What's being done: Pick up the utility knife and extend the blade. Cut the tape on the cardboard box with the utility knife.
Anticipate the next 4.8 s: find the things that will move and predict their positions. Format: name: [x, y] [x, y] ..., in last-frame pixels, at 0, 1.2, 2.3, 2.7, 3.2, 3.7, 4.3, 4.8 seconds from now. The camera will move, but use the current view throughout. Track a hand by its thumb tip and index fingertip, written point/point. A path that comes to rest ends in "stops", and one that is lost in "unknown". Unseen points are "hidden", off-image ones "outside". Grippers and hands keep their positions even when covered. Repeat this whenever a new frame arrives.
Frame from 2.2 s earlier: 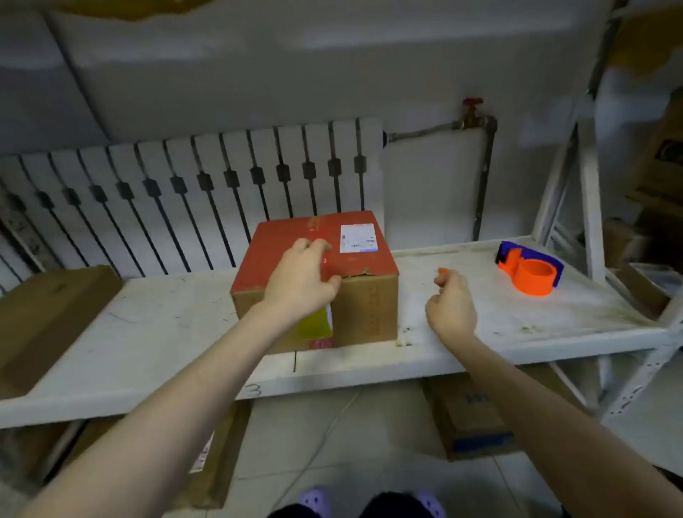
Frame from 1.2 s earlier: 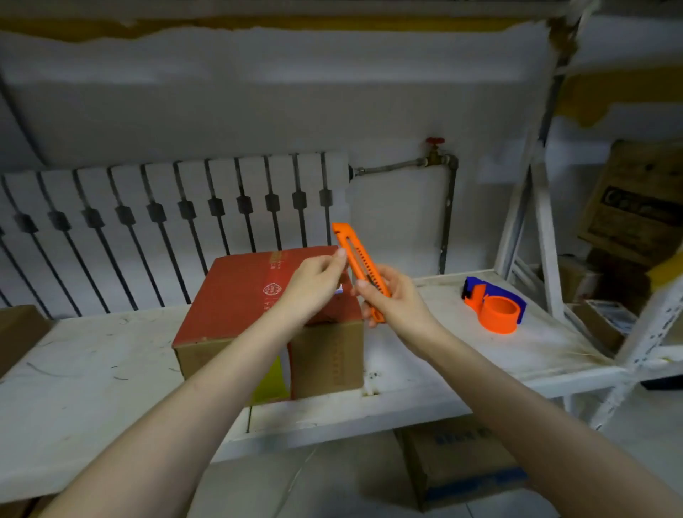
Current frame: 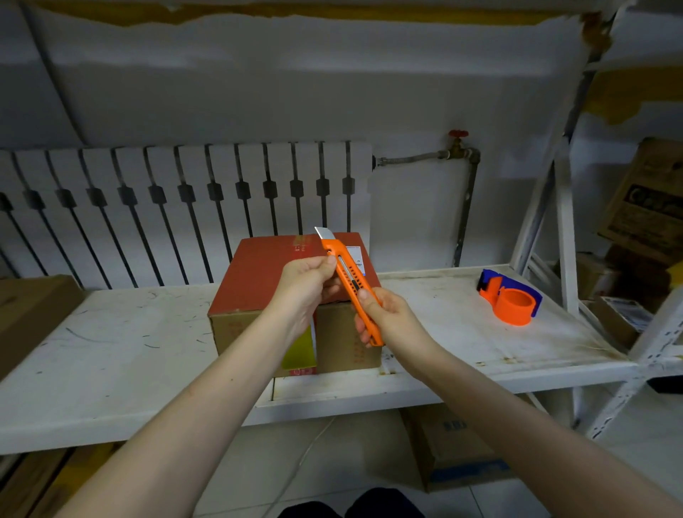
orange utility knife: [353, 287] [309, 293] [342, 306] [345, 311] [352, 315] [360, 308] [355, 273] [355, 272]
yellow tape roll: [300, 349] [297, 353] [301, 362] [301, 362] [301, 362] [297, 362] stops
left hand: [336, 257]/[352, 266] [317, 338]/[312, 346] [296, 330]/[294, 334] [299, 325]/[293, 331] [308, 326]/[295, 331] [310, 327]/[295, 330] [307, 323]/[292, 327] [307, 329]/[296, 334]
right hand: [358, 288]/[350, 305] [305, 293]/[313, 301] [340, 309]/[343, 298] [346, 310]/[346, 300] [354, 314]/[353, 305] [362, 308]/[362, 301] [342, 291]/[324, 265] [320, 325]/[312, 310]

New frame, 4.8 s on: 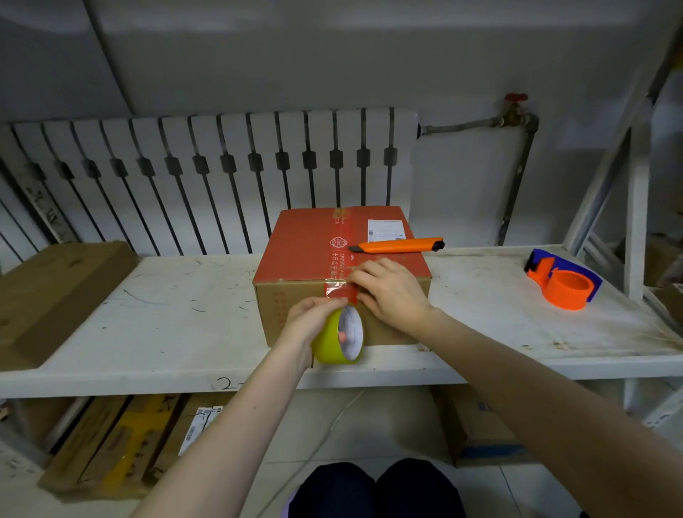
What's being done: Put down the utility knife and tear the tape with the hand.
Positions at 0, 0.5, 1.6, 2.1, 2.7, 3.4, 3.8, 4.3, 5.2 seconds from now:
yellow tape roll: [338, 334] [297, 317] [283, 247] stops
left hand: [351, 300]/[339, 305] [323, 291]/[308, 287] [313, 264]/[330, 249] [329, 276]/[333, 273] [329, 283]/[334, 276] [331, 294]/[329, 281] [331, 293]/[329, 280] [326, 291]/[330, 267] [329, 279]/[331, 268]
right hand: [362, 298]/[354, 282] [360, 295]/[352, 279] [360, 295]/[353, 281] [370, 288]/[353, 282] [337, 279]/[344, 274] [344, 284]/[349, 275] [350, 312]/[355, 280] [333, 293]/[351, 276] [344, 270]/[349, 273]

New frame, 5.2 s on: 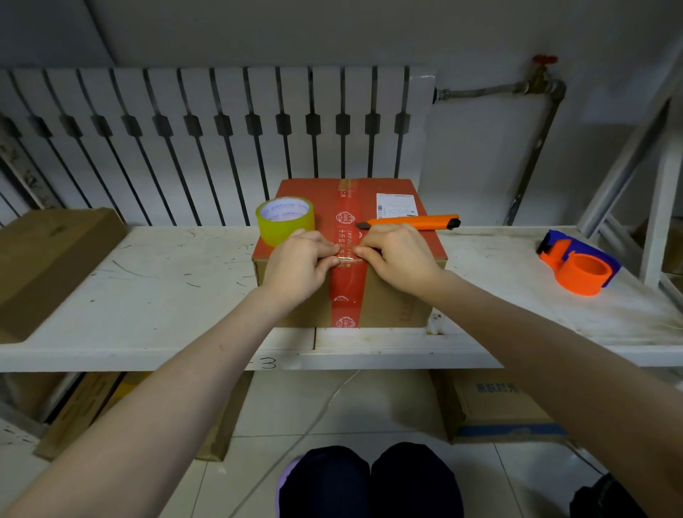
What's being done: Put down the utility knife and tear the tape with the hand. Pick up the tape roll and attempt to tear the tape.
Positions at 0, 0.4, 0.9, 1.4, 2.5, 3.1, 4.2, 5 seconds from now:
yellow tape roll: [285, 220] [285, 220] [285, 220] [285, 220] [285, 220] [293, 218] [384, 213] [412, 250]
left hand: [336, 257]/[338, 245] [336, 257]/[338, 242] [333, 267]/[336, 248] [342, 264]/[348, 236] [332, 265]/[340, 247] [295, 237]/[292, 215] [382, 237]/[380, 223] [430, 275]/[410, 268]
right hand: [353, 248]/[357, 251] [353, 267]/[354, 249] [351, 272]/[344, 229] [357, 275]/[361, 247] [348, 255]/[357, 244] [371, 276]/[358, 235] [417, 208]/[399, 184] [437, 207]/[434, 215]

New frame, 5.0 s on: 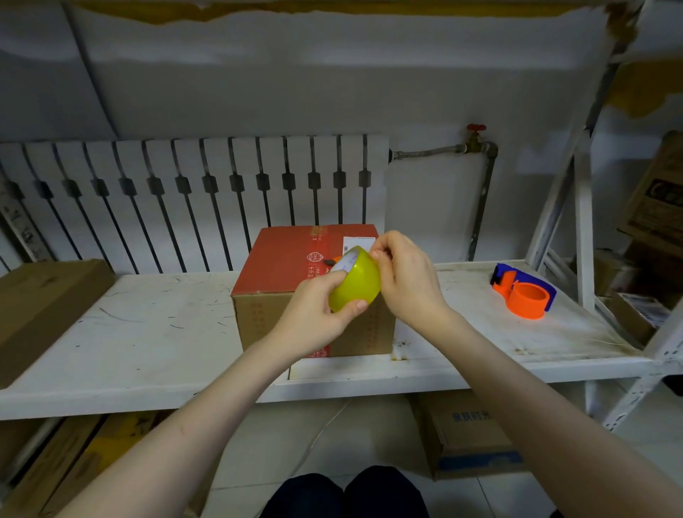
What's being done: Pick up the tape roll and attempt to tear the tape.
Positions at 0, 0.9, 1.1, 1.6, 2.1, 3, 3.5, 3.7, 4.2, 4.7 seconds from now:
yellow tape roll: [354, 280] [332, 273] [326, 231] [310, 246] [291, 245] [291, 250] stops
left hand: [370, 299]/[357, 296] [349, 270]/[345, 270] [343, 241]/[332, 248] [328, 256]/[317, 255] [306, 252]/[291, 228] [286, 224]/[287, 227] [286, 223]/[289, 231] [281, 226]/[286, 230] [286, 233]/[281, 230] [290, 233]/[288, 225]
right hand: [375, 246]/[373, 253] [352, 234]/[349, 239] [349, 223]/[350, 227] [335, 276]/[334, 274] [313, 248]/[309, 245] [341, 191]/[331, 170] [309, 226]/[317, 223] [308, 226]/[313, 223] [308, 226]/[307, 219] [310, 228]/[308, 219]

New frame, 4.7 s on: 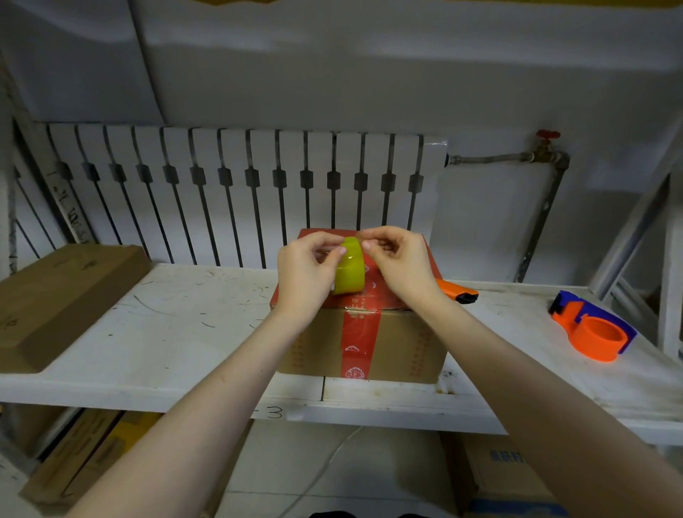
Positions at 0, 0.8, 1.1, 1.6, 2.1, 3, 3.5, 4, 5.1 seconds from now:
orange utility knife: [443, 287] [443, 287] [443, 287] [443, 287] [443, 287] [443, 287] [443, 287] [443, 287] [476, 291]
yellow tape roll: [348, 266] [346, 267] [346, 264] [349, 266] [345, 266] [340, 265] [372, 260] [425, 268] [536, 339]
left hand: [344, 244]/[342, 235] [338, 244]/[339, 242] [349, 244]/[343, 232] [347, 244]/[345, 244] [345, 242]/[345, 244] [356, 261]/[352, 258] [385, 272]/[386, 257] [431, 288]/[432, 269] [429, 287]/[438, 284]
right hand: [366, 239]/[363, 229] [366, 244]/[361, 235] [368, 242]/[362, 235] [369, 243]/[363, 239] [365, 238]/[361, 233] [347, 227]/[344, 228] [395, 215]/[394, 207] [445, 224]/[432, 235] [533, 336]/[533, 329]

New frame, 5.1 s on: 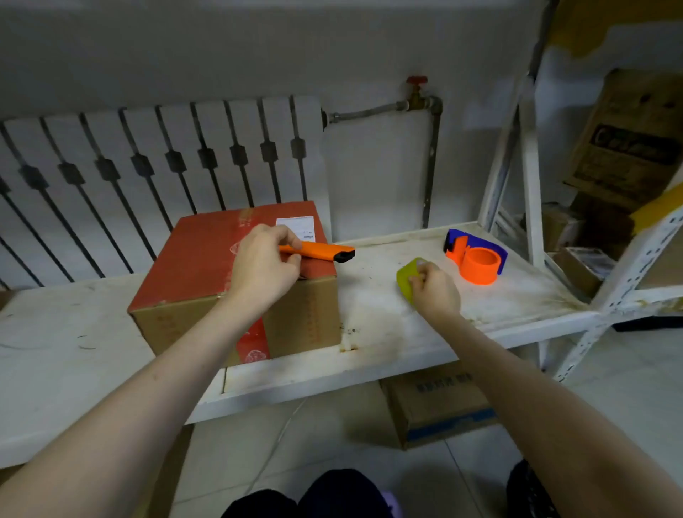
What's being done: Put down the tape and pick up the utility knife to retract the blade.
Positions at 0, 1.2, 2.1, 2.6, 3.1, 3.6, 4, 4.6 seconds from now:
orange utility knife: [312, 250] [307, 245] [271, 255] [266, 265] [270, 269] [264, 264] [268, 264] [262, 264]
yellow tape roll: [413, 280] [435, 275] stops
left hand: [295, 254]/[301, 249] [257, 258]/[262, 255] [243, 210]/[264, 222] [235, 221]/[257, 229] [240, 225]/[259, 230] [238, 213]/[255, 222] [243, 214]/[260, 224] [235, 217]/[250, 222]
right hand: [416, 278]/[418, 270] [304, 245]/[314, 240] [272, 240]/[260, 272] [264, 262]/[254, 284] [267, 278]/[253, 286] [268, 272]/[254, 294] [273, 281]/[263, 299] [271, 279]/[260, 301]

